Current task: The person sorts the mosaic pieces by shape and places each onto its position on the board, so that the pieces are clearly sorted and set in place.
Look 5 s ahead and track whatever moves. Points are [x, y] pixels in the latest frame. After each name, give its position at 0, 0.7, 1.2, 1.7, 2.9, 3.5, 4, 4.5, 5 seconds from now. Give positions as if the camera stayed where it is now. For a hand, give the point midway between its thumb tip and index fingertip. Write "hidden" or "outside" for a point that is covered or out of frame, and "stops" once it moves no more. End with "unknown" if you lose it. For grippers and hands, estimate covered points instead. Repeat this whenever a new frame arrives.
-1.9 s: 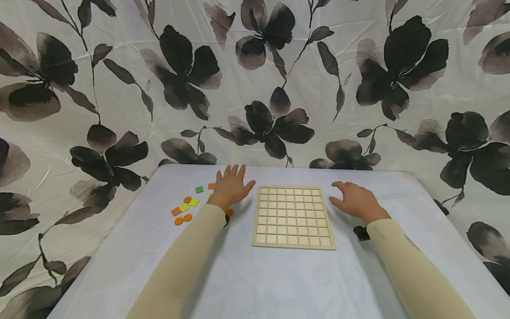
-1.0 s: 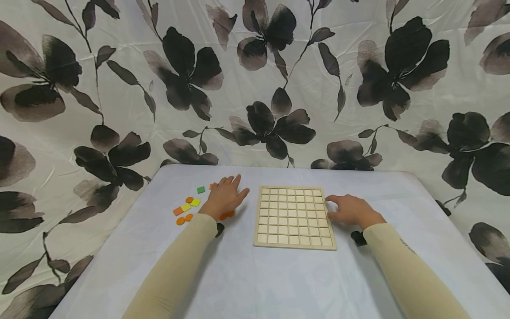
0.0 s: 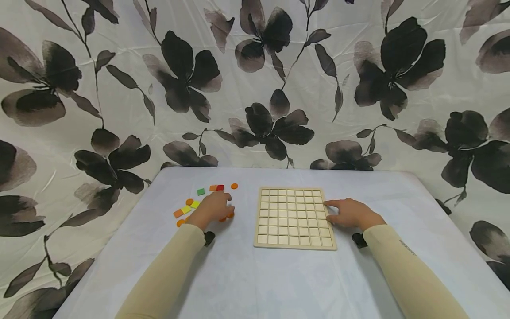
orange round mosaic piece: [230, 214] [231, 214] [231, 214] [233, 211] [257, 204] [263, 204] stops
left hand: [225, 204] [224, 214] [225, 214] [228, 212] [251, 204] [256, 204] [258, 204] [257, 203] [246, 202]

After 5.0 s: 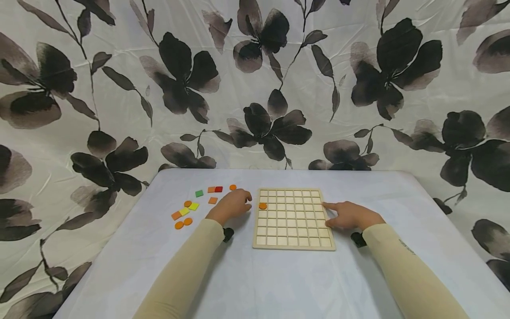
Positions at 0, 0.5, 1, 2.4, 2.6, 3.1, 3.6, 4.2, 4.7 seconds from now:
orange round mosaic piece: hidden hidden hidden [224, 218] [229, 216] [244, 213] [255, 210] [265, 208] [270, 207]
left hand: [244, 204] [233, 208] [221, 213] [219, 219] [225, 217] [239, 214] [249, 211] [258, 208] [262, 208]

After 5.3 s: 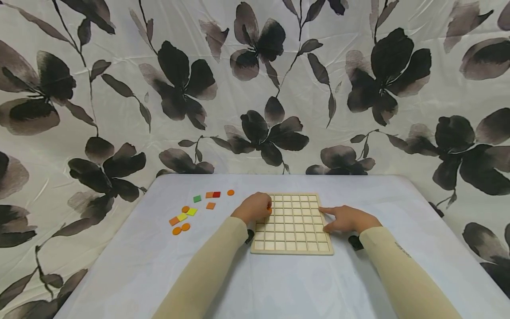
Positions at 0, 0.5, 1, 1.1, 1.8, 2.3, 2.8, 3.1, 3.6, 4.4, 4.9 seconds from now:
left hand: [262, 210] [263, 211] [264, 211] [263, 211] [249, 210] [230, 212] [210, 215] [200, 217] [188, 224] [182, 227] [184, 225]

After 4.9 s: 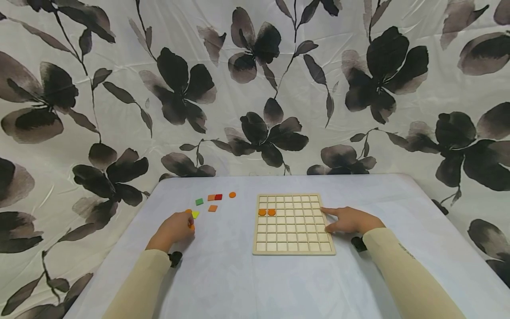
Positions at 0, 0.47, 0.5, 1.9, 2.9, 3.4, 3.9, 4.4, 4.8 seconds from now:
orange round mosaic piece: [191, 229] [202, 222] [202, 222] [248, 213] [266, 210] [273, 210] [278, 211] stops
left hand: [186, 228] [198, 222] [199, 222] [243, 214] [262, 210] [266, 211] [270, 211] [273, 211] [274, 212]

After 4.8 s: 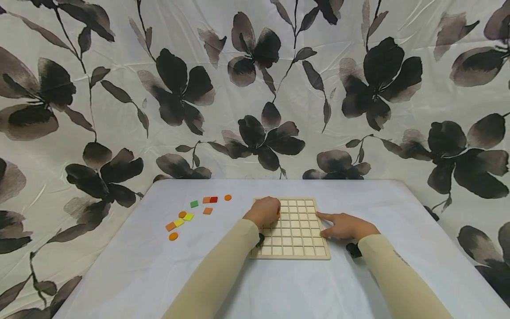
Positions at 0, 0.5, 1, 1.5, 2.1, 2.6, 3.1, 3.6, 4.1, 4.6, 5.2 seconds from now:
left hand: [270, 215] [270, 216] [269, 216] [260, 212] [245, 213] [225, 217] [198, 224] [179, 229] [170, 235] [168, 234] [173, 233]

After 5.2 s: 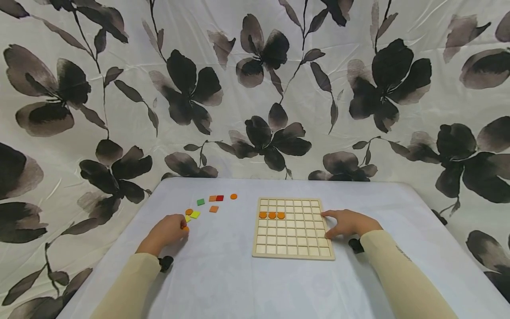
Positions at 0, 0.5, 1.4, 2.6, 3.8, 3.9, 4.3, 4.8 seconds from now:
orange round mosaic piece: [186, 229] [200, 225] [225, 220] [258, 218] [286, 216] [287, 216] stops
left hand: [180, 230] [195, 226] [220, 221] [252, 219] [280, 217] stops

